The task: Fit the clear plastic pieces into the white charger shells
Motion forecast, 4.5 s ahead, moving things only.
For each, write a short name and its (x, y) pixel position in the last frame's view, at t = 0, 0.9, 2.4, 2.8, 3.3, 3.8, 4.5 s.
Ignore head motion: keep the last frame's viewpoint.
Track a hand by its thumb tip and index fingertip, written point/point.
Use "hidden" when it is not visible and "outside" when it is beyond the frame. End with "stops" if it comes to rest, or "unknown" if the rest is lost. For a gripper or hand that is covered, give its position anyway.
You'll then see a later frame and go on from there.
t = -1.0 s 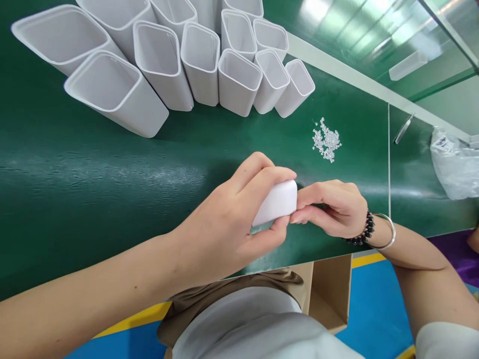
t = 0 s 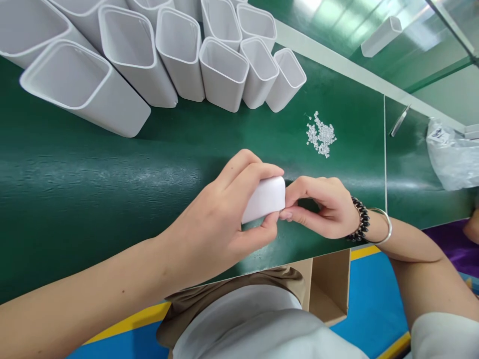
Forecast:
white charger shell: (265, 198) (320, 303) (289, 262) (290, 262) (289, 260) (283, 252) (314, 340)
left hand: (269, 211)/(284, 183) (329, 313)/(324, 282) unknown
right hand: (281, 216)/(290, 216) (335, 337)/(326, 290) (280, 269)/(293, 258) (280, 272)/(292, 260) (281, 275)/(294, 261) (280, 265)/(288, 254) outside/(326, 343)

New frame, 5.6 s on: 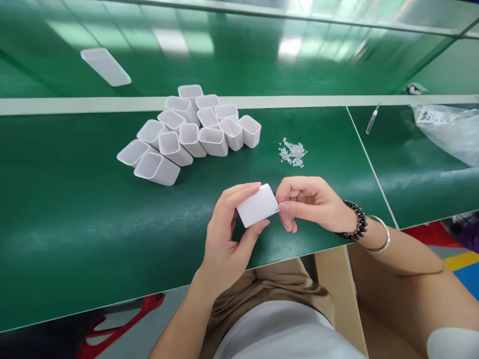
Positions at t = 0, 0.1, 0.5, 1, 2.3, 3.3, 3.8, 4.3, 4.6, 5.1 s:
white charger shell: (257, 205) (259, 204) (255, 206) (254, 205) (249, 210) (301, 61) (287, 62) (268, 31) stops
white charger shell: (250, 131) (250, 131) (250, 131) (250, 131) (250, 131) (250, 131) (250, 131) (257, 136) (252, 200) (243, 196)
left hand: (266, 221)/(262, 192) (266, 222)/(263, 191) (268, 225)/(264, 195) (272, 225)/(268, 195) (271, 224)/(265, 196) (242, 212)/(251, 210) (244, 219)/(242, 219) (247, 213)/(224, 193) (260, 215)/(245, 193) (257, 209)/(236, 185)
right hand: (276, 207)/(286, 212) (276, 206)/(287, 213) (273, 211)/(286, 213) (277, 211)/(291, 215) (273, 215)/(289, 215) (297, 81)/(303, 63) (274, 82)/(274, 72) (256, 153)/(255, 125) (281, 197)/(273, 170) (305, 148)/(305, 149)

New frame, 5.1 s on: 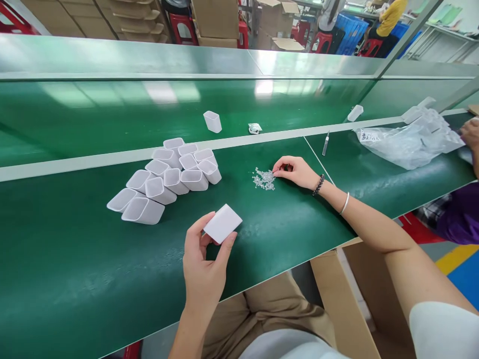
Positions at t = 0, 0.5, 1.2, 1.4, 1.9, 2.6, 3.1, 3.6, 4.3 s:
white charger shell: (222, 223) (223, 224) (225, 224) (223, 223) (228, 230) (223, 231) (220, 230) (231, 233) (228, 238)
left hand: (233, 233)/(214, 215) (233, 234)/(214, 216) (236, 234)/(217, 217) (233, 232)/(217, 216) (246, 255)/(222, 217) (224, 237)/(223, 223) (214, 229)/(224, 224) (241, 237)/(234, 233) (239, 240)/(232, 234)
right hand: (273, 175)/(274, 175) (278, 171)/(280, 175) (283, 172)/(284, 173) (283, 176)/(288, 178) unknown

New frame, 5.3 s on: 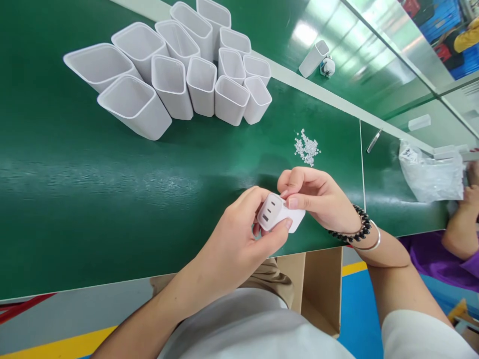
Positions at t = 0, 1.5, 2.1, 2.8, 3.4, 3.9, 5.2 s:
white charger shell: (281, 212) (266, 215) (277, 218) (343, 69) (339, 48) stops
white charger shell: (135, 107) (135, 107) (135, 107) (146, 110) (237, 177) (199, 162) (248, 201)
left hand: (285, 220)/(277, 223) (280, 218)/(271, 224) (279, 214)/(269, 218) (182, 138)/(136, 96) (242, 194)/(261, 166) (220, 177)/(230, 148) (283, 217)/(264, 185)
right hand: (284, 208)/(298, 203) (276, 211)/(291, 213) (279, 204)/(288, 205) (326, 72)/(337, 61) (325, 155)/(320, 151) (320, 151)/(320, 155) (293, 203)/(295, 212)

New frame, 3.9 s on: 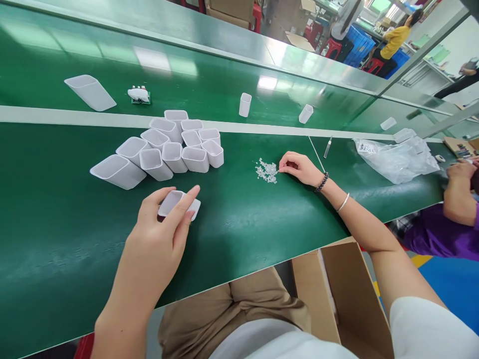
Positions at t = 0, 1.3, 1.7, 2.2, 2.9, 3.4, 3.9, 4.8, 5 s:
white charger shell: (179, 206) (215, 226) (203, 228) (211, 235) (220, 243) (215, 245) (215, 246) (216, 244) (219, 243)
small clear plastic piece: hidden (231, 217) (232, 217) hidden hidden (227, 236) (227, 237) (228, 241) (228, 241)
left hand: (192, 213)/(197, 190) (239, 228)/(224, 209) (197, 214)/(225, 210) unknown
right hand: (279, 169)/(282, 172) (234, 215)/(237, 220) (235, 214)/(240, 220) (229, 215)/(219, 226) (238, 232)/(231, 234) (235, 234)/(229, 241) (235, 234)/(229, 240) (236, 238)/(230, 246) (236, 240)/(228, 248)

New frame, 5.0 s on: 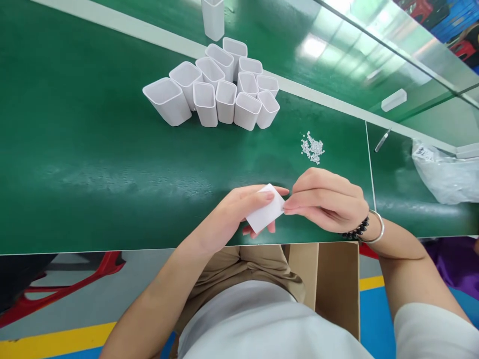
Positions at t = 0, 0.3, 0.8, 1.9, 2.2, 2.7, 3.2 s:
left hand: (276, 190)/(291, 197) (277, 191)/(290, 197) (279, 196)/(283, 190) (281, 193)/(286, 199) (281, 193)/(279, 203) (284, 194)/(282, 200) (282, 195)/(280, 199)
right hand: (293, 210)/(282, 215) (290, 211)/(283, 219) (285, 209)/(288, 212) (288, 203)/(289, 208) (291, 202)/(289, 209) (293, 202)/(293, 210) (291, 206)/(292, 212)

